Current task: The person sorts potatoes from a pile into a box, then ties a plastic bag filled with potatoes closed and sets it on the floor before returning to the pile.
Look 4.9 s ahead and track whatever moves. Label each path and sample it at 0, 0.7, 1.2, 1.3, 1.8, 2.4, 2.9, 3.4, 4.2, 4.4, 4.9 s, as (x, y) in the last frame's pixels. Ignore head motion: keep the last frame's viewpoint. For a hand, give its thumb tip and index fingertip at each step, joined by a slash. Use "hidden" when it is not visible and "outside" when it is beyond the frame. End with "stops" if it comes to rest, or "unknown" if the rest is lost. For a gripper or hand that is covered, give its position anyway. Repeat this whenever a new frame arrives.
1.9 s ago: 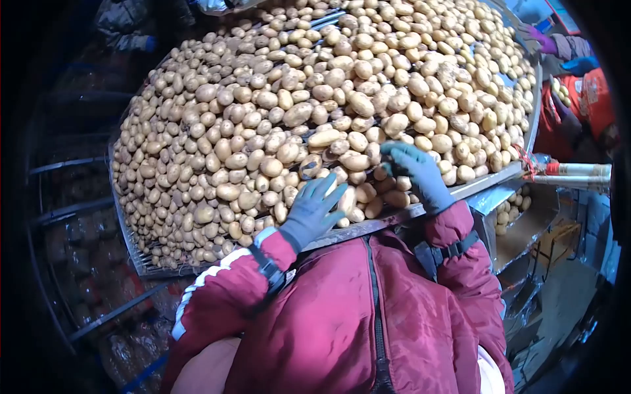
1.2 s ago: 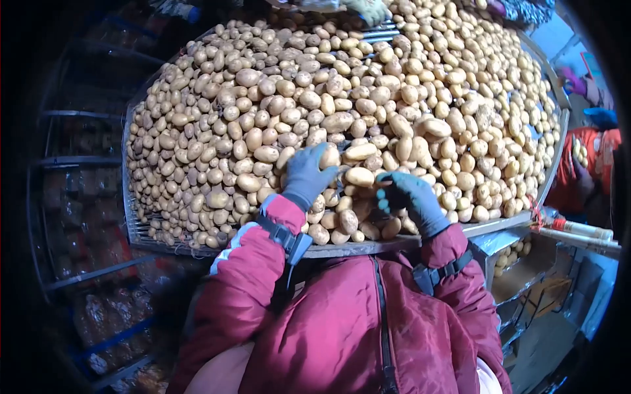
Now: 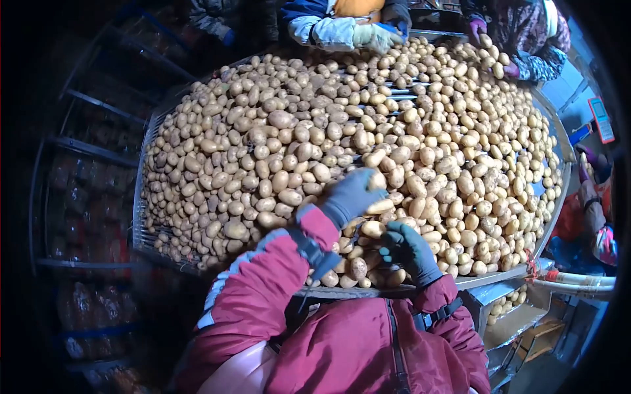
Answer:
small brownish potato: hidden (387, 260) (386, 268) (390, 269) (368, 262) (407, 240) (431, 267) hidden hidden hidden hidden
oblong yellow potato: hidden hidden hidden (271, 217) (340, 222) (347, 218) (414, 275) (497, 361) hidden hidden hidden
left hand: (385, 194)/(373, 174) (326, 180)/(308, 161) (277, 217)/(274, 208) (264, 216)/(258, 206) (340, 222)/(337, 201) (347, 210)/(354, 203) (417, 260)/(421, 257) (411, 230)/(415, 225) (359, 228)/(361, 217) (353, 186)/(342, 166) (410, 180)/(405, 157)
right hand: (402, 227)/(389, 228) (387, 242)/(378, 239) (385, 249)/(373, 248) (387, 249)/(374, 250) (367, 240)/(353, 243) (422, 234)/(400, 227) (426, 265)/(423, 254) (504, 361)/(505, 357) (449, 251)/(443, 246) (435, 246)/(427, 242) (426, 240)/(420, 234)

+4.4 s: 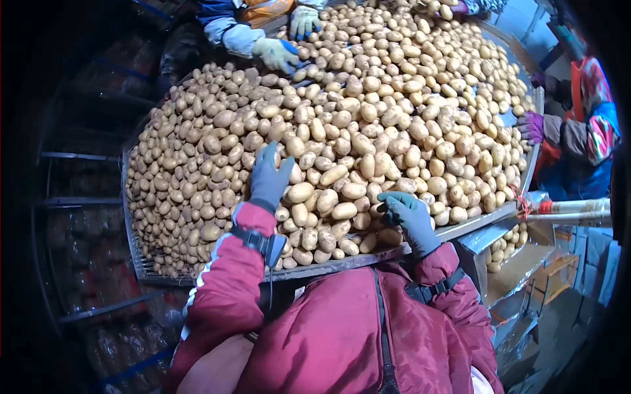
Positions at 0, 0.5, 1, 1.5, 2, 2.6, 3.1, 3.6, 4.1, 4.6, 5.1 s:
oval tan potato: hidden hidden (329, 174) (316, 165) (413, 201) (542, 304) hidden hidden hidden hidden hidden
large oval yellow potato: hidden hidden (274, 180) (256, 186) (307, 176) (405, 214) (410, 222) (373, 223) (379, 242) (397, 237) (430, 266)
round pale yellow potato: hidden hidden hidden hidden hidden hidden hidden (348, 163) (350, 160) (358, 183) (427, 244)
left hand: (294, 161)/(280, 146) (347, 140)/(339, 119) (273, 188)/(268, 175) (258, 194)/(253, 182) (305, 168)/(309, 156) (408, 204)/(418, 197) (409, 205)/(411, 208) (369, 222)/(371, 214) (350, 168)/(354, 150) (349, 165)/(364, 167) (350, 201)/(355, 192)
right hand: (391, 201)/(383, 198) (379, 196)/(373, 191) (331, 184)/(329, 180) (316, 169)/(324, 169) (423, 188)/(398, 187) (536, 305)/(532, 299) (440, 233)/(429, 219) (393, 215)/(373, 215) (379, 233)/(367, 232) (393, 217)/(383, 205) (439, 244)/(427, 242)

